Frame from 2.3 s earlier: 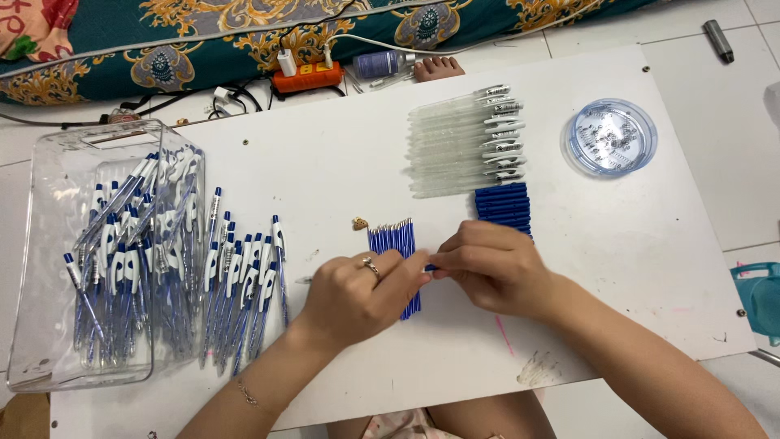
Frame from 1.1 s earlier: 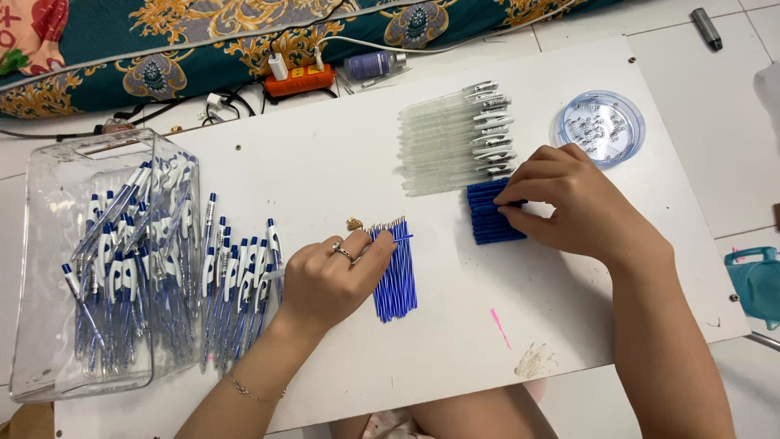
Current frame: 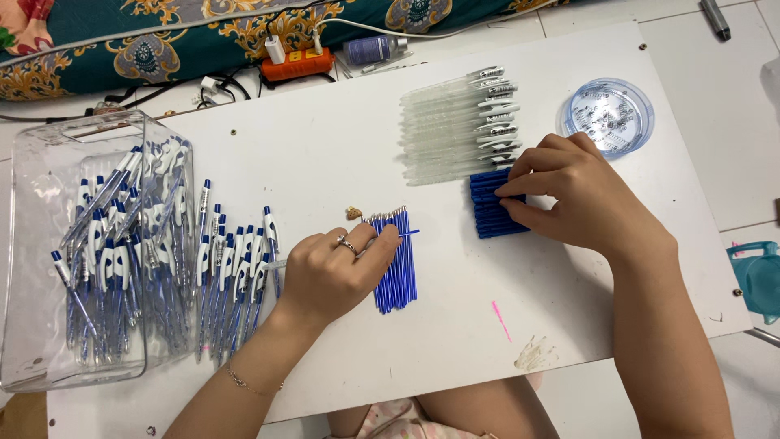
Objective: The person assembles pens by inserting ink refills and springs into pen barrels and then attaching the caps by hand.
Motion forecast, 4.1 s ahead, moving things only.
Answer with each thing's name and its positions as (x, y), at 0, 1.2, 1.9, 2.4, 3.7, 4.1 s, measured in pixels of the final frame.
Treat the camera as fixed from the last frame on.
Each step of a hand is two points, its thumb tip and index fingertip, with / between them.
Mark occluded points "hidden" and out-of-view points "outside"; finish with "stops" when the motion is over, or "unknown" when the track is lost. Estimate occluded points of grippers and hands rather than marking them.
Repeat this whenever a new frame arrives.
clear pen barrel with white clip: (331, 252) (287, 246) (269, 239) (340, 263) (349, 116) (350, 115)
blue ink refill: (390, 237) (456, 199) (375, 265) hidden hidden hidden
left hand: (378, 221)/(380, 249) (358, 208)/(355, 212) (360, 214)/(359, 210) (398, 234)/(403, 246) (350, 112)/(368, 112) (329, 144)/(341, 124)
right hand: (507, 201)/(500, 200) (504, 234)/(494, 232) (398, 301)/(386, 301) (431, 222)/(400, 242) (596, 114)/(590, 92) (604, 104)/(604, 80)

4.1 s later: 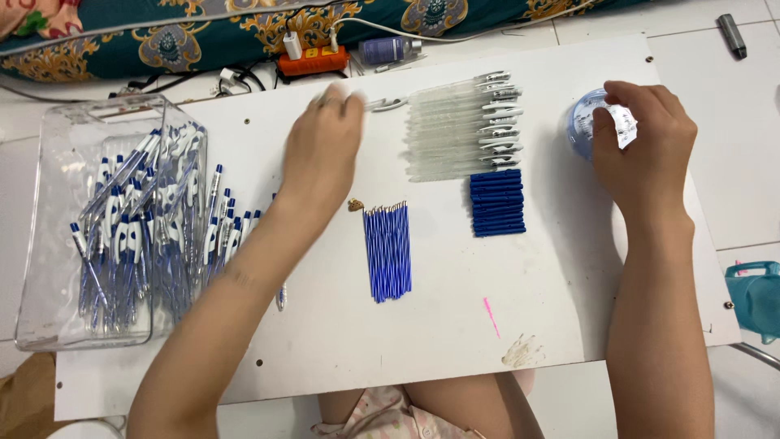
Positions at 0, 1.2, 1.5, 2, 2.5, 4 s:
clear pen barrel with white clip: (280, 268) (345, 208) (426, 223) (379, 212) (350, 185) (358, 201)
dark blue pen cap: hidden (384, 171) (502, 218) (444, 180) (500, 155) (494, 173)
left hand: (337, 136)/(349, 118) (332, 224)/(336, 212) (404, 215)/(416, 209) (378, 219)/(390, 228) (348, 191)/(354, 185) (367, 194)/(379, 192)
right hand: (605, 111)/(605, 87) (504, 404)/(490, 386) (507, 239)/(500, 224) (459, 171)/(463, 179) (515, 163)/(513, 153) (428, 212)/(419, 205)

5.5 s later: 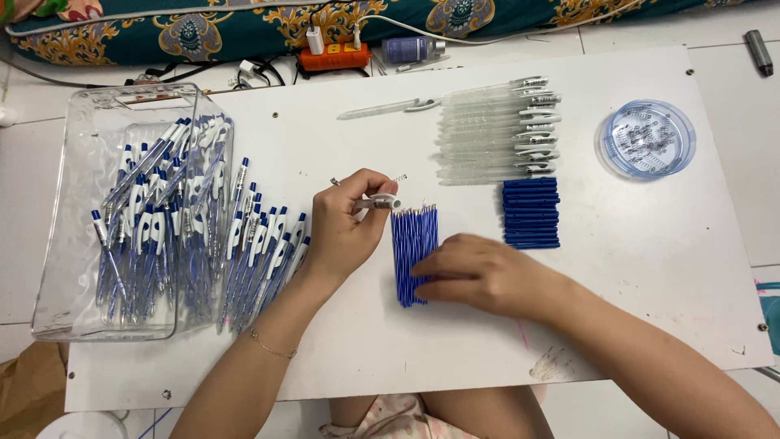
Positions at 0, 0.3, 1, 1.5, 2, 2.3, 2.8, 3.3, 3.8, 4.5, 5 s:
clear pen barrel with white clip: (368, 201) (376, 204) (409, 200) (384, 149) (397, 123) (401, 120) stops
clear pen barrel with white clip: (283, 266) (283, 266) (283, 266) (283, 266) (283, 266) (283, 266) (283, 266) (283, 266) (302, 254) (418, 243) (425, 251)
clear pen barrel with white clip: (284, 283) (284, 283) (284, 283) (284, 283) (284, 283) (284, 283) (284, 283) (284, 283) (317, 255) (314, 267) (314, 267)
dark blue pen cap: (302, 217) (302, 217) (302, 217) (302, 217) (302, 217) (302, 217) (302, 217) (302, 217) (366, 222) (469, 230) (465, 242)
dark blue pen cap: (306, 240) (306, 240) (306, 240) (306, 240) (306, 240) (306, 240) (306, 240) (306, 240) (339, 210) (343, 217) (343, 217)
left hand: (391, 184)/(396, 198) (396, 187)/(399, 204) (427, 224)/(412, 202) (352, 161)/(375, 151) (362, 133)/(389, 126) (368, 125)/(390, 119) (390, 119)/(392, 111) (313, 255)/(288, 254) (323, 236)/(324, 218) (444, 242)/(456, 239) (447, 244)/(461, 244)
right hand: (429, 283)/(424, 291) (421, 285)/(416, 300) (517, 170)/(508, 167) (645, 131)/(650, 111) (634, 130)/(642, 112) (627, 132)/(636, 113) (616, 135)/(627, 117) (607, 136)/(619, 118) (527, 160)/(530, 149) (475, 210)/(468, 224) (460, 238)/(471, 241)

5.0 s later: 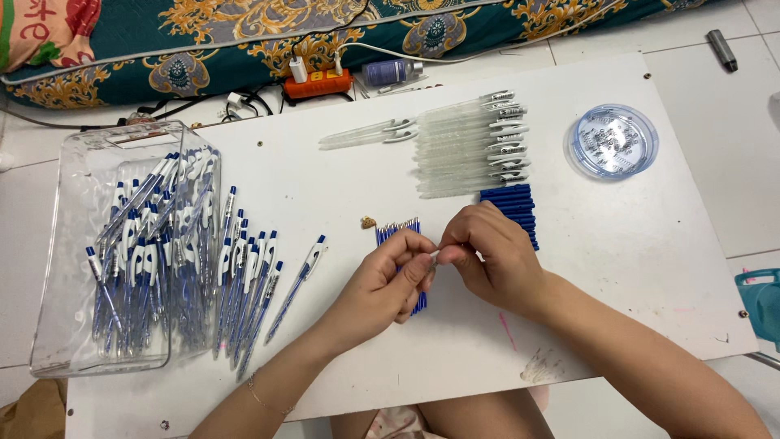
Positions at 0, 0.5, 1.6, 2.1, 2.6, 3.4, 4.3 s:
clear pen barrel with white clip: (396, 266) (383, 264) (388, 262) (387, 269) (386, 263) (390, 264) (346, 249)
dark blue pen cap: (441, 254) hidden hidden (447, 238) (503, 190) stops
blue ink refill: hidden hidden hidden hidden (406, 252) (409, 254) (510, 187)
left hand: (424, 257)/(437, 256) (424, 257)/(425, 248) (428, 256)/(435, 244) (417, 255)/(434, 245) (413, 251)/(423, 251) (417, 256)/(424, 252) (384, 229)/(394, 222)
right hand: (433, 250)/(445, 252) (425, 238)/(428, 254) (441, 237)/(445, 243) (465, 223)/(470, 226) (506, 194)/(492, 192) (505, 199)/(493, 192) (529, 207)/(542, 203)

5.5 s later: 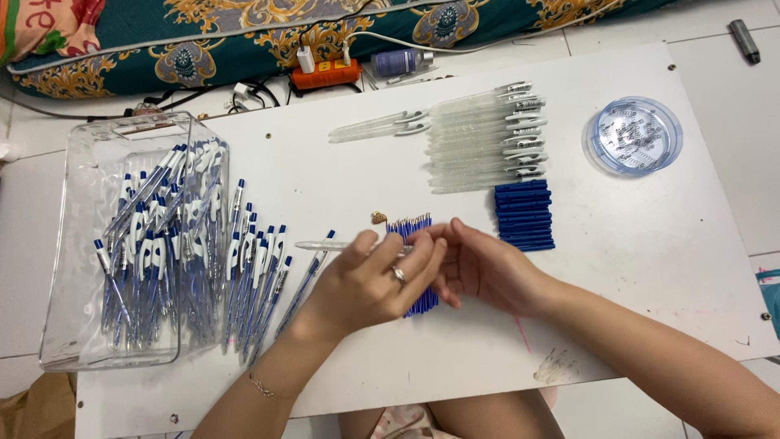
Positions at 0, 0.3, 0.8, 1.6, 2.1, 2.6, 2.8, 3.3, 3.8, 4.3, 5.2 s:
clear pen barrel with white clip: (363, 248) (364, 242) (374, 148) (379, 151) (378, 145) stops
clear pen barrel with white clip: (306, 280) (306, 280) hidden hidden hidden (316, 274) (325, 261) (447, 228) (444, 241) (407, 229) (412, 230)
dark blue pen cap: (330, 234) (330, 234) hidden hidden hidden (332, 232) (337, 216) (493, 198) (501, 203) (531, 162) (525, 191)
left hand: (427, 249)/(441, 249) (424, 247)/(441, 239) (388, 151)/(392, 146) (398, 147)/(401, 156) (387, 147)/(395, 153) (313, 279)/(300, 280) (311, 269)/(315, 266) (438, 227)/(453, 218) (431, 240)/(447, 229) (388, 225)/(411, 211) (412, 219)/(429, 220)
right hand: (455, 223)/(415, 243) (452, 223)/(429, 236) (639, 115)/(635, 90) (602, 129)/(616, 102) (596, 130)/(609, 107) (591, 129)/(604, 105) (589, 118)/(595, 107) (488, 202)/(488, 203) (515, 193)/(514, 193) (548, 177)/(542, 163) (514, 202)/(503, 189)

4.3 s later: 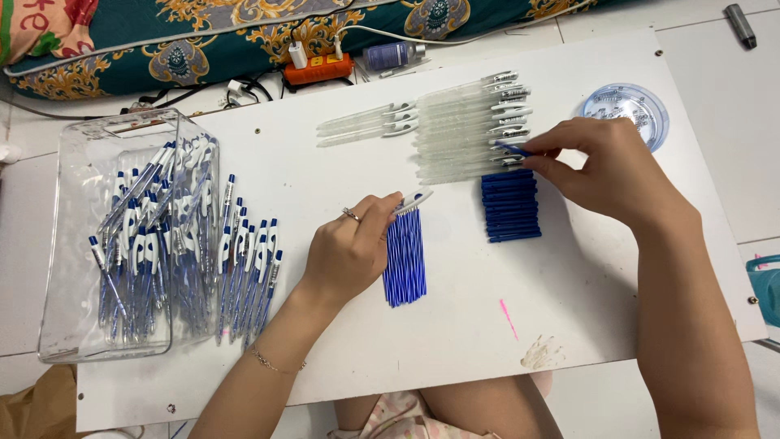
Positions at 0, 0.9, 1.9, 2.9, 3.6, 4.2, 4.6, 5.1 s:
clear pen barrel with white clip: (384, 216) (385, 215) (339, 222) (326, 223) (364, 247) (366, 185) (365, 160) (367, 152)
dark blue pen cap: (513, 150) (505, 178) hidden (508, 176) stops
blue ink refill: hidden hidden (453, 199) (387, 260) hidden hidden hidden hidden
small metal spring: hidden hidden hidden (376, 195) (413, 228) hidden hidden hidden
left hand: (373, 215)/(395, 200) (395, 208)/(412, 208) (399, 235)/(382, 197) (372, 195)/(370, 198) (413, 232)/(410, 235) (359, 192)/(374, 186) (354, 171)/(376, 155) (363, 161)/(375, 166)
right hand: (531, 164)/(525, 151) (495, 189)/(484, 176) (487, 197)/(480, 197) (410, 281)/(405, 289) (427, 230)/(414, 221) (631, 93)/(628, 93) (620, 106)/(619, 100) (617, 103)/(628, 79)

